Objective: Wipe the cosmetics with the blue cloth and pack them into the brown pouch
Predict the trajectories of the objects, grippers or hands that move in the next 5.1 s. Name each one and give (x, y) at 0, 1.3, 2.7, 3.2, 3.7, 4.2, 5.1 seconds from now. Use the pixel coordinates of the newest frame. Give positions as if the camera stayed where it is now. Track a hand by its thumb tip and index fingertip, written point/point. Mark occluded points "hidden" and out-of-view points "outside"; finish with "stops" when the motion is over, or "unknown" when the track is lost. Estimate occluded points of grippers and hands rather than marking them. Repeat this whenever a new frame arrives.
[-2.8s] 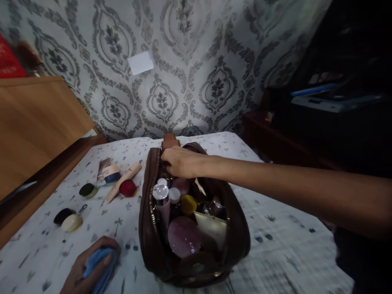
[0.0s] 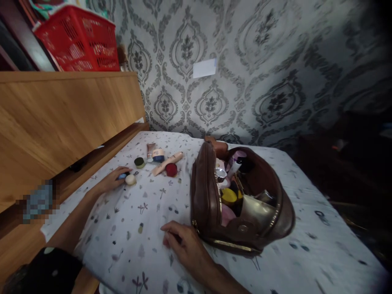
blue cloth: (122, 176) (162, 210) (150, 203) (134, 178) (131, 183) (161, 220) (152, 233)
small black jar: hidden (172, 226) (160, 203) (158, 199) stops
small cream jar: (130, 179) (130, 179) (130, 179) (134, 182) (138, 185) (145, 197) (163, 228)
left hand: (126, 177)/(132, 171) (172, 207)/(167, 210) (159, 208)/(160, 197) (142, 179)/(139, 175) (141, 181)/(139, 180) (171, 215)/(163, 224) (169, 206)/(167, 212)
right hand: (166, 234)/(159, 233) (163, 234)/(163, 218) (166, 235)/(167, 203) (170, 234)/(166, 211) (168, 230)/(165, 212) (161, 235)/(160, 215) (162, 237)/(163, 222)

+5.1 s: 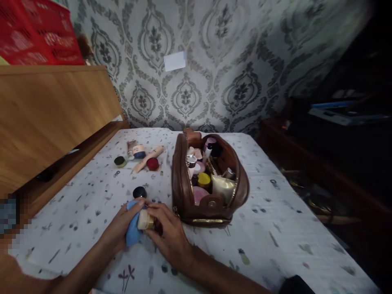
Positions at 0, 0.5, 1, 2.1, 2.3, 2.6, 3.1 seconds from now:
blue cloth: (133, 226) (130, 221) (130, 231) (179, 169) (178, 166) (182, 145) (193, 150)
small cream jar: (146, 220) (142, 225) (142, 221) (207, 132) (207, 128) (197, 128) (204, 121)
left hand: (147, 198)/(149, 204) (146, 199)/(141, 208) (147, 202)/(146, 209) (183, 165)/(199, 159) (187, 160)/(195, 156) (200, 136)/(191, 126) (203, 122)/(199, 129)
right hand: (145, 228)/(143, 214) (143, 233)/(136, 215) (143, 233)/(136, 208) (201, 136)/(204, 132) (204, 128)/(204, 128) (200, 128)/(196, 125) (210, 119)/(201, 125)

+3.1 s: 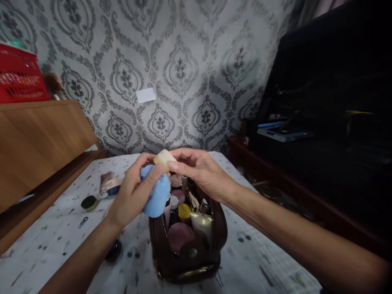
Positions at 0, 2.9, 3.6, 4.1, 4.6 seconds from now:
blue cloth: (157, 193) (142, 207) (144, 206) (106, 214) (117, 245)
left hand: (163, 163)/(163, 166) (144, 207)/(153, 195) (146, 206)/(155, 195) (112, 192)/(117, 191) (118, 243)/(122, 239)
right hand: (166, 163)/(163, 165) (163, 175)/(165, 176) (164, 184)/(163, 184) (170, 184)/(168, 187) (154, 178)/(150, 177)

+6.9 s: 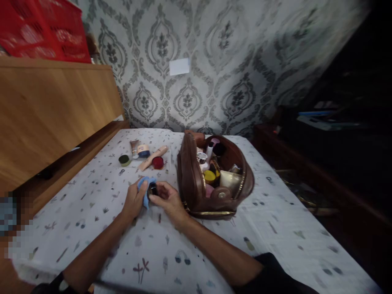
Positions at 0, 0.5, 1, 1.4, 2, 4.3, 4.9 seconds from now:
blue cloth: (145, 188) (141, 197) (136, 206) (139, 193) (193, 153) (188, 141) (151, 170)
small black jar: (153, 189) (149, 198) (153, 194) (156, 190) (219, 143) hidden hidden
right hand: (148, 197)/(153, 188) (144, 205)/(146, 190) (147, 201)/(151, 185) (150, 198)/(152, 183) (211, 144)/(219, 145) (204, 145)/(200, 145) (212, 153)/(211, 154)

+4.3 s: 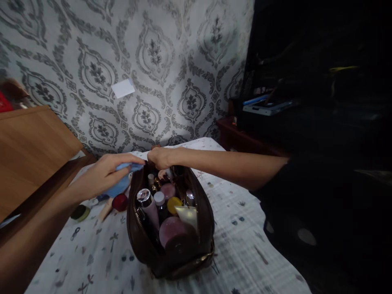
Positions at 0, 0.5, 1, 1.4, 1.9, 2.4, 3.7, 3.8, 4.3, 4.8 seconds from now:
blue cloth: (119, 182) (89, 231) (81, 248) (79, 249) (77, 250) (74, 251) outside outside outside outside
peach jar with navy lid: (101, 192) (101, 192) (101, 192) (101, 192) (103, 192) (90, 222) outside (104, 285) (108, 276) (107, 281)
left hand: (132, 168)/(145, 166) (101, 208)/(110, 206) (80, 231)/(89, 224) (91, 203)/(94, 192) (101, 200)/(100, 185) (84, 231)/(91, 212) (98, 262)/(119, 248) (93, 270)/(115, 248) (104, 285)/(112, 251) (98, 293)/(103, 254)
right hand: (157, 168)/(154, 170) (166, 176)/(164, 180) (146, 177)/(143, 185) outside outside (106, 289)/(106, 254) outside/(98, 269) outside/(99, 267) outside/(108, 266) outside/(108, 272)

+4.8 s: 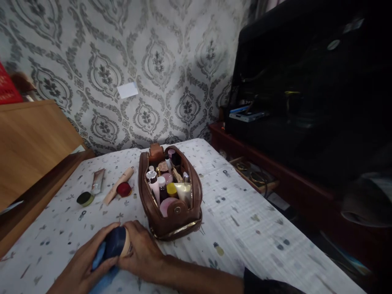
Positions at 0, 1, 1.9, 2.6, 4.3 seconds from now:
blue cloth: (102, 268) (92, 288) outside outside (107, 266)
peach jar with navy lid: (119, 243) (116, 246) (107, 261) (106, 268) (130, 211)
left hand: (112, 252)/(115, 224) (113, 259)/(123, 224) (92, 236)/(113, 231) (89, 233)/(106, 252) (119, 181)/(131, 196)
right hand: (115, 263)/(120, 236) (105, 271)/(110, 236) outside/(100, 251) outside/(96, 249) (121, 233)/(122, 188)

